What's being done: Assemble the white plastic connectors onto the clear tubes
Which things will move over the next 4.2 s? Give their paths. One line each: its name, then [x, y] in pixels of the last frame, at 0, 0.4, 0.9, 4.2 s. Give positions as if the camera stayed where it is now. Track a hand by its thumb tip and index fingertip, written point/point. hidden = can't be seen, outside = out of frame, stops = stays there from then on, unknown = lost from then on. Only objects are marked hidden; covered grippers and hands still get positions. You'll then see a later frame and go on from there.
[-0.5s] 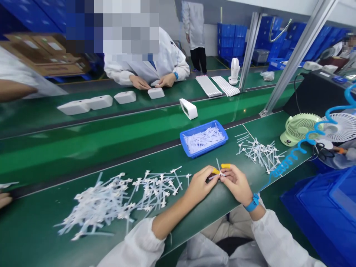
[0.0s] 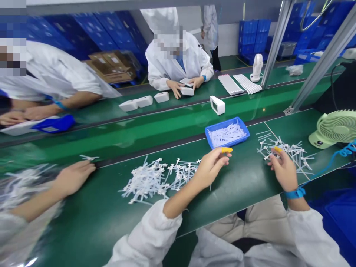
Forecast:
white connector with clear tubes: [211, 182] [213, 174] [239, 179] [236, 176]
left hand: [226, 158]/[230, 153] [211, 171]/[214, 170] [237, 176]/[236, 176] [285, 225]/[291, 218]
right hand: [269, 155]/[271, 151] [255, 162]/[252, 158] [242, 150]/[238, 151] [232, 140]/[228, 139]

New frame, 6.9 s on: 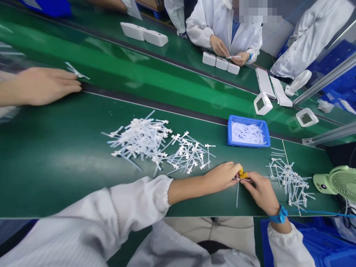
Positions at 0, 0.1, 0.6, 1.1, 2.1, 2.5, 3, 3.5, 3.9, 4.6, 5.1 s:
white connector with clear tubes: [238, 184] [238, 184] [237, 183] [238, 184] [239, 183] [247, 180] [245, 180] [245, 180] [244, 179] [242, 177] [242, 182]
short clear tube: [243, 179] [243, 179] hidden hidden [244, 179] [251, 175] [247, 173] [238, 175] stops
left hand: [238, 181]/[238, 177] [237, 181]/[238, 176] [236, 178]/[237, 176] [237, 178]/[236, 176] [238, 179]/[240, 178] [247, 181]/[243, 176] [246, 182]/[240, 177] [242, 179]/[241, 178] [246, 178]/[241, 177] [242, 176]/[239, 177] [239, 178]/[237, 180]
right hand: [242, 179]/[242, 182] [242, 179]/[241, 182] [242, 179]/[241, 184] [241, 179]/[241, 185] [245, 178]/[244, 177] [253, 177]/[248, 177] [247, 179]/[243, 178] [246, 180]/[243, 179] [247, 180]/[243, 179] [243, 177]/[240, 175] [246, 182]/[243, 176]

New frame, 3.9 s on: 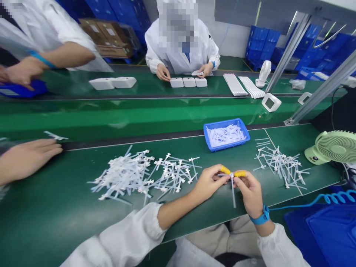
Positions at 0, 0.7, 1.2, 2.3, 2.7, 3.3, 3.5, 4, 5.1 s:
white connector with clear tubes: [232, 178] [231, 177] [232, 181] [301, 167] [293, 159] hidden hidden hidden hidden
white connector with clear tubes: hidden hidden hidden [201, 161] [236, 197] [238, 205] [237, 206] [232, 186] [233, 187]
short clear tube: hidden hidden hidden hidden hidden hidden hidden [230, 155] [235, 180]
left hand: [232, 177]/[230, 176] [230, 175]/[229, 178] [230, 178]/[228, 181] [196, 157]/[199, 158] [232, 192]/[234, 190] [237, 203]/[238, 200] [237, 201]/[238, 198] [233, 183]/[233, 177] [231, 185]/[234, 176]
right hand: [235, 177]/[233, 178] [232, 176]/[230, 175] [235, 180]/[233, 175] [300, 168]/[310, 161] [293, 157]/[301, 149] [226, 138]/[225, 141] [228, 137]/[225, 141] [236, 162]/[232, 161] [243, 181]/[237, 184]

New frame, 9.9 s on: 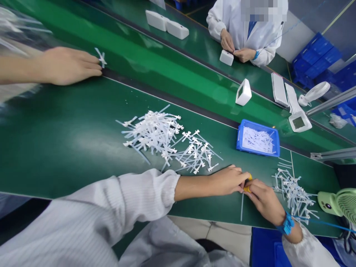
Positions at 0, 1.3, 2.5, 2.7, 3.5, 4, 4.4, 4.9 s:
white connector with clear tubes: [243, 197] [246, 189] [245, 188] [248, 188] [246, 188] [245, 187] [281, 191] hidden
left hand: [241, 192]/[243, 186] [244, 185]/[243, 184] [245, 185]/[243, 186] [247, 186]/[245, 188] [245, 187]/[241, 188] [243, 183]/[240, 184] [245, 209]/[249, 202] outside/[210, 262]
right hand: [246, 190]/[244, 196] [249, 189]/[245, 188] [249, 189]/[245, 193] [249, 190]/[246, 189] [248, 188]/[243, 193] [246, 191]/[246, 184] [284, 191]/[282, 184] [219, 181]/[217, 172]

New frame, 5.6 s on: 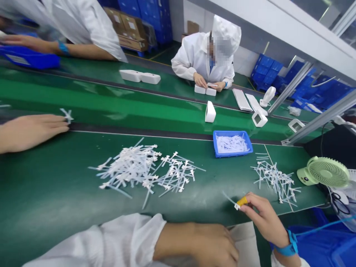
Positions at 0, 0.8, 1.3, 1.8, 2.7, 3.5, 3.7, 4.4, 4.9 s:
white connector with clear tubes: [235, 204] [229, 201] [230, 199] [230, 198] [231, 201] [231, 201] [232, 199] [231, 201] [231, 202]
short clear tube: hidden hidden hidden [232, 144] [237, 188] [236, 193] [238, 194] [236, 196] [235, 196]
left hand: outside [227, 196]/[227, 196] [227, 197]/[227, 195] [226, 197]/[230, 191] [230, 199]/[233, 192] [231, 197]/[235, 190] stops
right hand: [241, 204]/[241, 213] [238, 160]/[234, 157] [230, 147]/[228, 151] [236, 145]/[230, 145] [241, 191]/[240, 190] [238, 195]/[237, 196] [237, 196]/[235, 196] [235, 197]/[231, 198] [233, 196]/[230, 198]

